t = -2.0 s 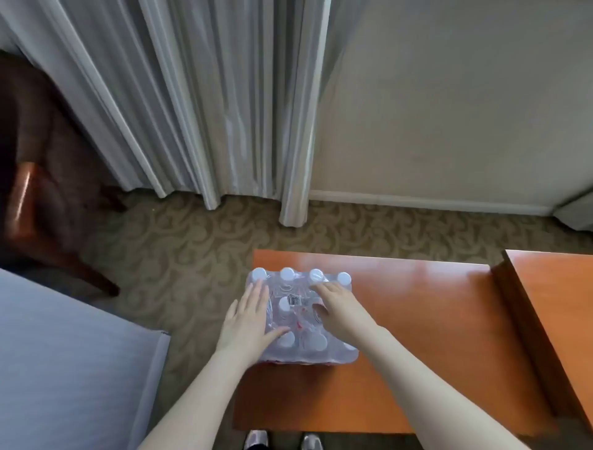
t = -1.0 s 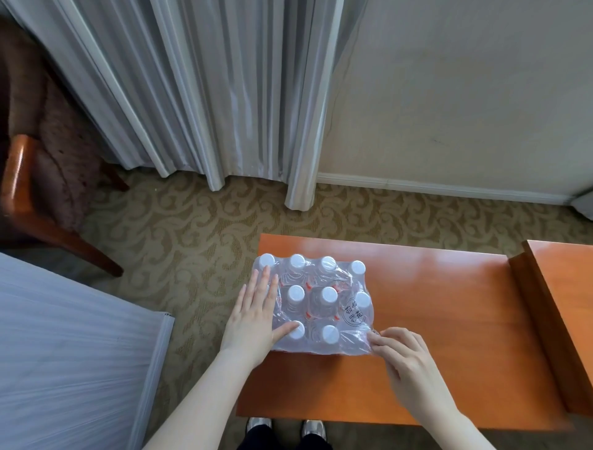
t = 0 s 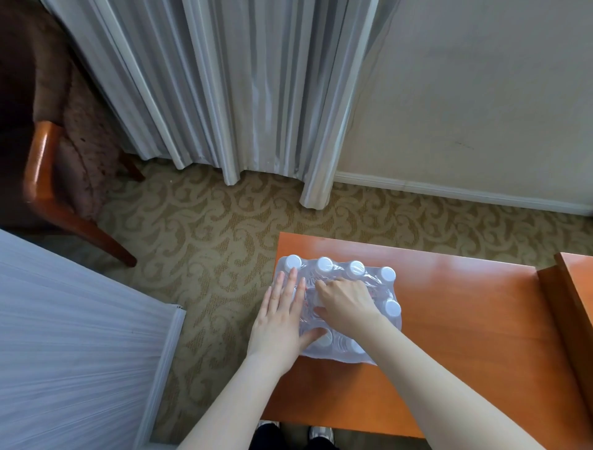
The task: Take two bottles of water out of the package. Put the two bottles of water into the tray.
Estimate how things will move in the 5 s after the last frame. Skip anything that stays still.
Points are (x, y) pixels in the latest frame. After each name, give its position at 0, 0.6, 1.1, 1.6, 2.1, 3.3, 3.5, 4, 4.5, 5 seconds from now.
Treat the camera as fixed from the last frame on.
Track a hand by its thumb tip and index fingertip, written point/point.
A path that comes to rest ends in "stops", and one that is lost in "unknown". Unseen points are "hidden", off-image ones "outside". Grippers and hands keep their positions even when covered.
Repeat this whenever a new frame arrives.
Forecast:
clear water bottle with white cap: hidden (349, 284) (380, 294) (366, 302) (330, 285) (367, 259) (441, 254) outside hidden hidden
clear water bottle with white cap: (361, 309) (361, 309) (361, 309) (361, 309) hidden (559, 291) outside hidden hidden hidden
left hand: (326, 325)/(299, 272) (325, 322)/(296, 283) (377, 283)/(370, 219) (400, 274)/(407, 271) (362, 248)/(360, 248) (430, 201)/(411, 211) (531, 189)/(496, 202) unknown
right hand: (314, 302)/(322, 286) (363, 267)/(388, 263) (384, 254)/(409, 249) (352, 257)/(385, 246) (352, 322)/(367, 309) (559, 209)/(528, 198) outside unknown

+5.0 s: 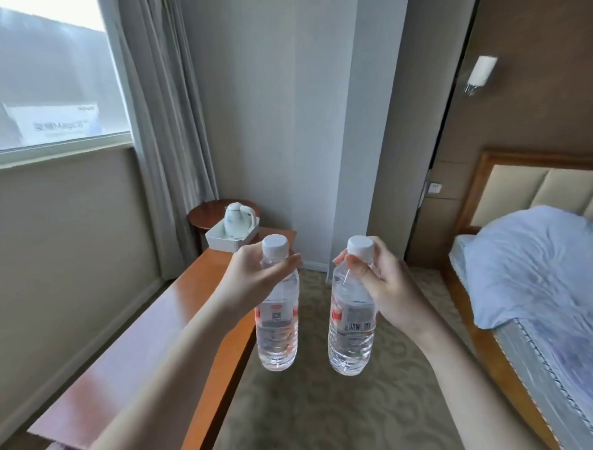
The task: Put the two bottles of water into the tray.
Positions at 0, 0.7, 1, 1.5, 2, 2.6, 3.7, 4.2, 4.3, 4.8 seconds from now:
clear water bottle with white cap: (276, 308) (315, 202) (321, 182) (291, 179) (267, 194) (266, 213) (266, 223) (262, 217) (261, 216) (257, 210)
clear water bottle with white cap: (353, 308) (354, 203) (350, 178) (312, 172) (282, 185) (271, 208) (270, 220) (269, 223) (268, 219) (262, 202)
left hand: (298, 253)/(293, 262) (327, 180)/(323, 187) (327, 164)/(324, 170) (293, 167)/(292, 170) (270, 187)/(267, 189) (268, 208)/(262, 210) (272, 219)/(256, 221) unknown
right hand: (344, 254)/(341, 252) (350, 172)/(349, 179) (346, 154)/(344, 159) (307, 157)/(305, 160) (278, 176)/(275, 179) (269, 207)/(264, 205) (272, 218)/(266, 216) (275, 221)/(269, 215) unknown

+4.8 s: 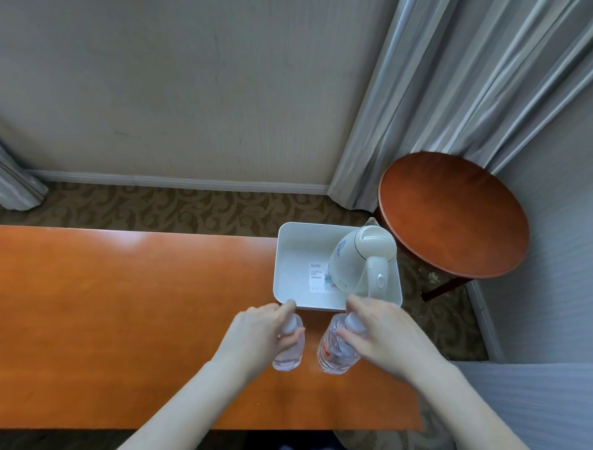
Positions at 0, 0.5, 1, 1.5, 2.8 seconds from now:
clear water bottle with white cap: (289, 344) (295, 227) (299, 228) (295, 228) (299, 236)
clear water bottle with white cap: (340, 344) (326, 229) (320, 228) stops
left hand: (303, 327)/(288, 315) (307, 205)/(289, 199) (308, 210)/(297, 204) (299, 217)/(302, 198) (307, 206)/(295, 207)
right hand: (334, 323)/(353, 315) (322, 214)/(338, 205) (315, 213)/(325, 205) (322, 221)/(319, 202) (318, 208)/(330, 203)

